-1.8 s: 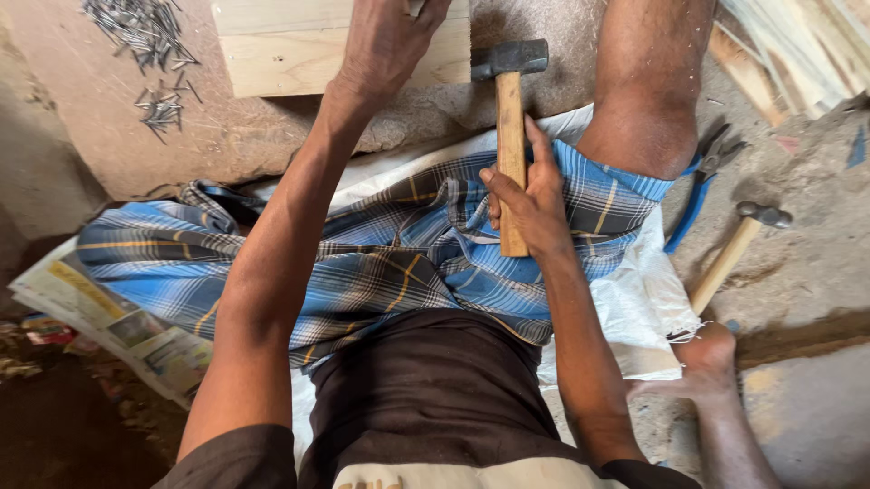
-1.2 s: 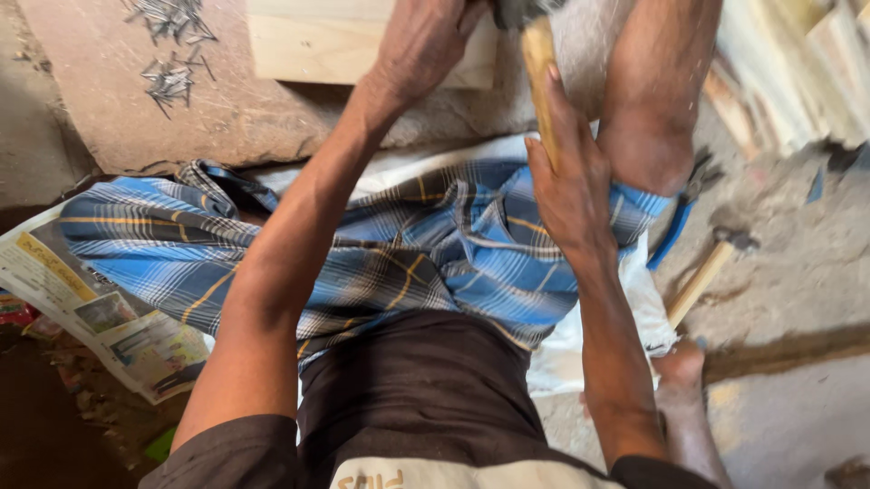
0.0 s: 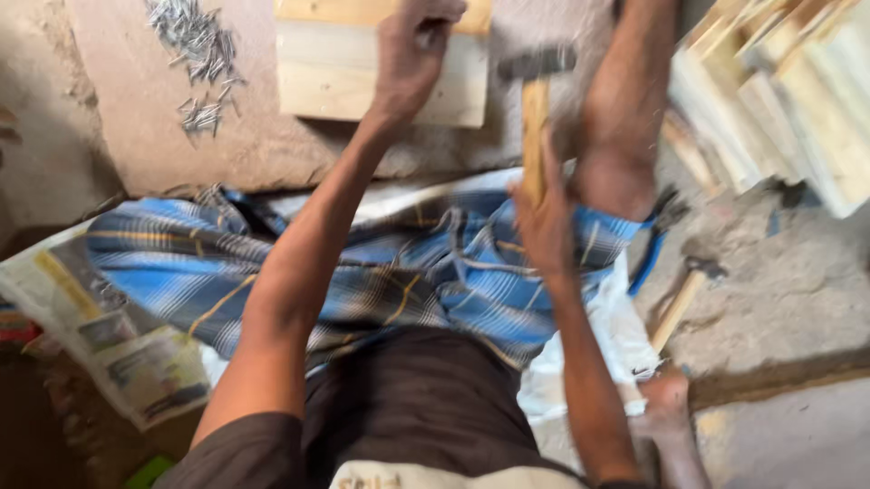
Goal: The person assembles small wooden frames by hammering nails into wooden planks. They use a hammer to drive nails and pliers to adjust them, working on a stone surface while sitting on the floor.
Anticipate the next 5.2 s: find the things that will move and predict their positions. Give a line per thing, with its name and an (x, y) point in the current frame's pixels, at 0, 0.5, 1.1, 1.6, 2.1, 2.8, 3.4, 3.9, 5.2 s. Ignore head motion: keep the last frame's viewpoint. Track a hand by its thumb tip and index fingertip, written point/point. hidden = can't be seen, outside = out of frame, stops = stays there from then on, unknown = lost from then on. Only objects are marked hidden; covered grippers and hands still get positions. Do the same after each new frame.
square-headed hammer with wooden handle: (536, 122) (542, 203) (539, 195) (547, 187) (543, 148) (636, 138) (529, 236) (521, 235) (495, 234)
wooden box with slatted base: (378, 52) (412, 61) (410, 87) hidden hidden (393, 75) (404, 52) (408, 3) (481, 1)
left hand: (448, 30)/(450, 20) (416, 65)/(418, 60) (503, 90)/(497, 85) unknown
right hand: (515, 198)/(550, 148) (512, 235)/(550, 186) (508, 226)/(548, 178) (515, 215)/(562, 165) (532, 200)/(556, 149) (557, 199)/(587, 172) (506, 258)/(546, 215) (491, 260)/(534, 210) (512, 189)/(539, 140)

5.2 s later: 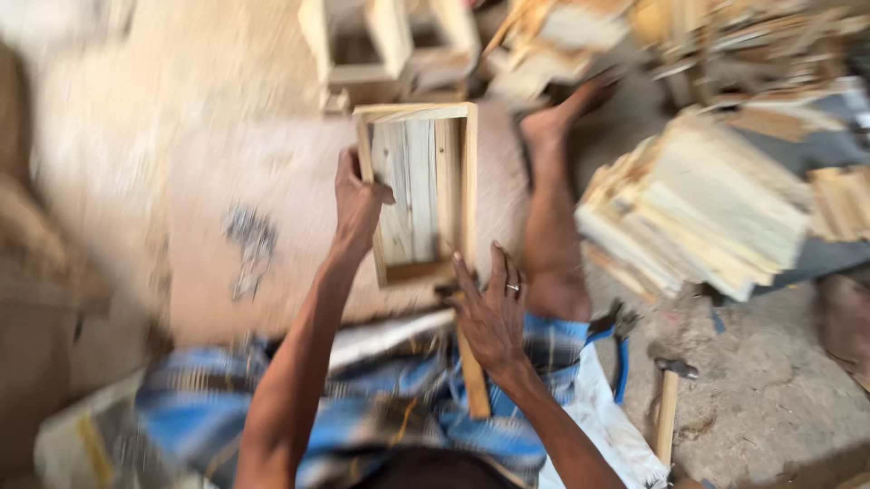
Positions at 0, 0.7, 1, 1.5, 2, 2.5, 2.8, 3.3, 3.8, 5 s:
wooden box with slatted base: (416, 193) outside outside hidden hidden hidden hidden hidden hidden hidden
open rectangular wooden frame: hidden (434, 99) (434, 99) (434, 99) (434, 99) (434, 99) (434, 99) (434, 99) (434, 99) (440, 80)
bunch of open wooden frames: (438, 34) (438, 34) (438, 34) (438, 34) (438, 34) (444, 64) (435, 57) (417, 35) (346, 42) (364, 42)
left hand: (392, 188)/(374, 146) (395, 301)/(374, 273) (370, 322)/(359, 309) (380, 354)/(379, 339) (425, 183)/(420, 164) (417, 87)/(432, 67) (416, 84)/(424, 81) (373, 37)/(377, 27) (334, 101)/(336, 69) (415, 53)/(425, 59)
right hand: (466, 303)/(468, 260) outside outside (546, 201)/(560, 187) (531, 184)/(564, 162) (534, 185)/(569, 167) (530, 186)/(560, 176) (533, 194)/(565, 177) stops

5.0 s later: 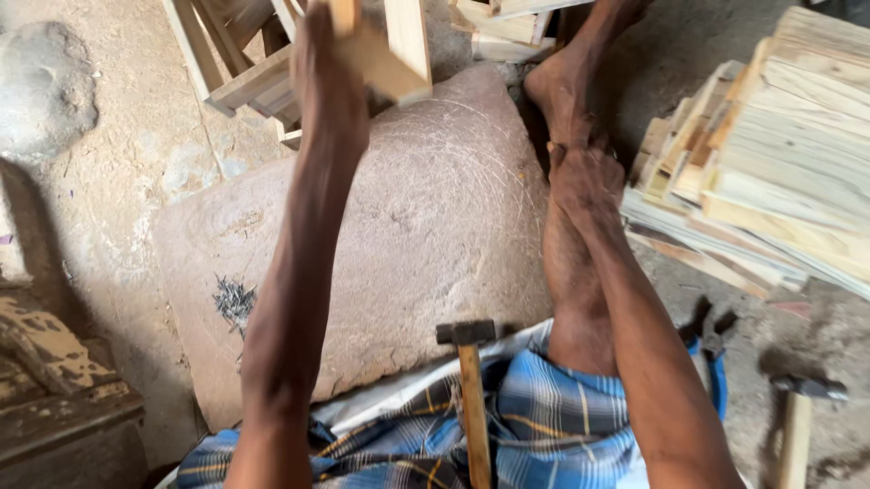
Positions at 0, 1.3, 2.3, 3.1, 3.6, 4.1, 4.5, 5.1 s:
square-headed hammer with wooden handle: (473, 402) (479, 379) (498, 374) (317, 370) (394, 366) (475, 393) stops
open rectangular wooden frame: (377, 41) (378, 293) (366, 269) (360, 270) (354, 270) (328, 300) (346, 290) (362, 304)
left hand: (317, 29)/(339, 27) (348, 305)/(312, 279) (363, 258)/(370, 222) (381, 242)/(369, 224) (384, 248)/(373, 231) (319, 342)/(298, 331) (314, 333)/(320, 332) (315, 332)/(322, 335)
right hand: (555, 149)/(590, 114) (463, 393)/(475, 348) (478, 381)/(490, 325) (316, 371)/(293, 355) (384, 386)/(392, 329) (456, 376)/(474, 352) (448, 273)/(458, 284) (559, 235)/(597, 212)

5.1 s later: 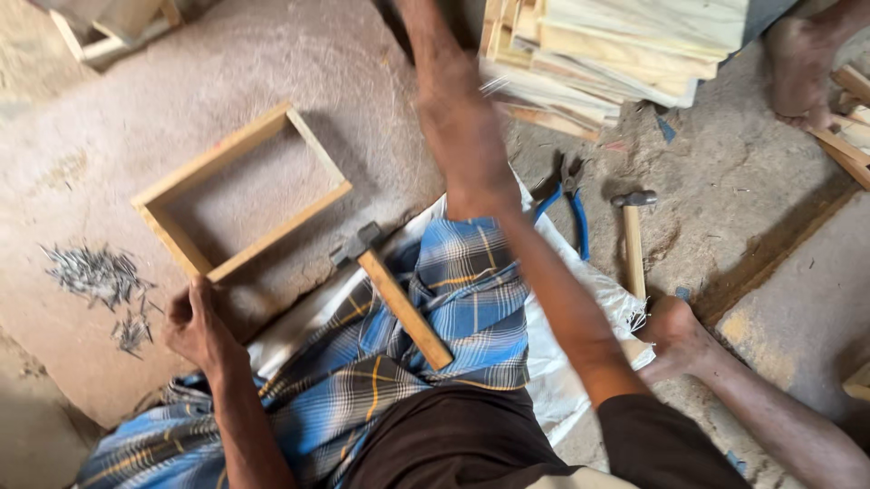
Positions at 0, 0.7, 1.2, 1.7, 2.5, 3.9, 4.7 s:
open rectangular wooden frame: (242, 193) (242, 193) (242, 193) (155, 246) (271, 231) (279, 228) (289, 208)
thin pale wooden panel: (646, 20) outside (383, 129) (250, 216) (223, 212) (236, 216) (246, 207)
left hand: (196, 283)/(205, 288) (214, 288)/(223, 287) (237, 249)/(192, 226) (174, 268)/(192, 250) (227, 276)/(181, 258) (212, 274)/(201, 271) (113, 349)/(123, 348)
right hand: (428, 102)/(454, 79) (659, 48)/outside (493, 105)/(495, 96) (288, 132)/(285, 119) (327, 205)/(311, 173) (334, 195)/(327, 185) (346, 195)/(345, 192)

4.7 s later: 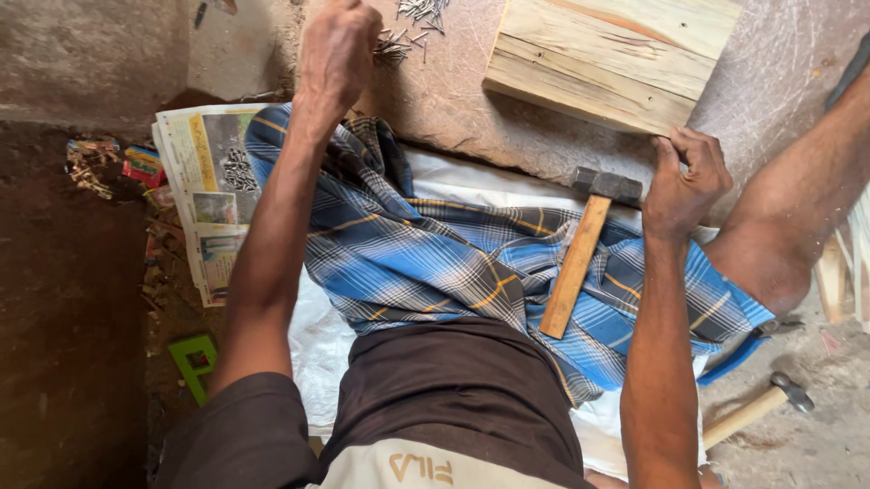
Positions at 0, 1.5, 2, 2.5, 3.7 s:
square-headed hammer with wooden handle: (582, 247) (602, 228) (676, 172) (669, 164) (585, 263)
open rectangular wooden frame: (598, 88) hidden hidden (573, 92) (592, 77)
thin pale wooden panel: (612, 54) hidden hidden (586, 79) (615, 47)
right hand: (660, 138)/(669, 137) (582, 231)/(609, 201) (647, 196)/(701, 152) (637, 198)/(671, 150) (602, 107)/(600, 97)

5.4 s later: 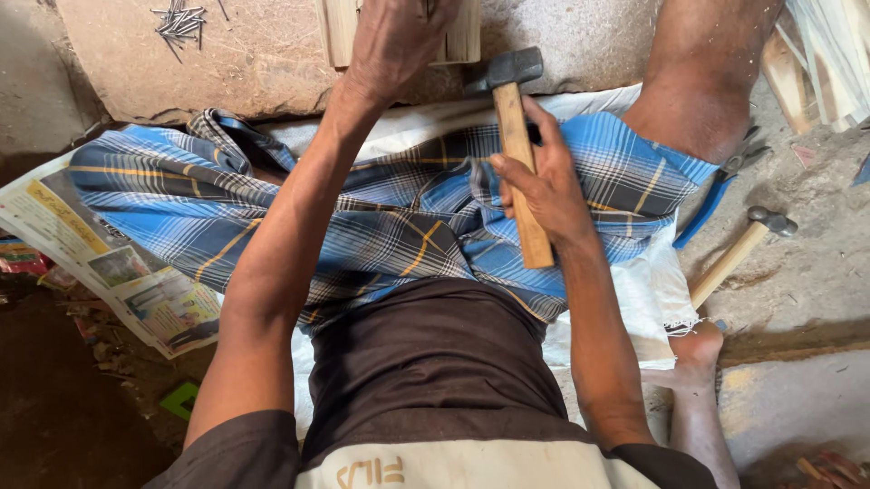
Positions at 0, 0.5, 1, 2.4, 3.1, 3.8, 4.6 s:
square-headed hammer with wooden handle: (518, 149) (543, 75) (559, 24) (574, 123) (574, 123) (574, 123) outside
open rectangular wooden frame: (405, 41) (410, 43) (415, 44) outside outside outside outside
thin pale wooden panel: (405, 24) (411, 25) (417, 26) outside outside outside outside
right hand: (496, 166)/(523, 107) (521, 105)/(555, 31) (544, 120)/(553, 85) (459, 64)/outside (489, 49)/(523, 6) (490, 111)/(514, 64) (708, 144)/(753, 123)

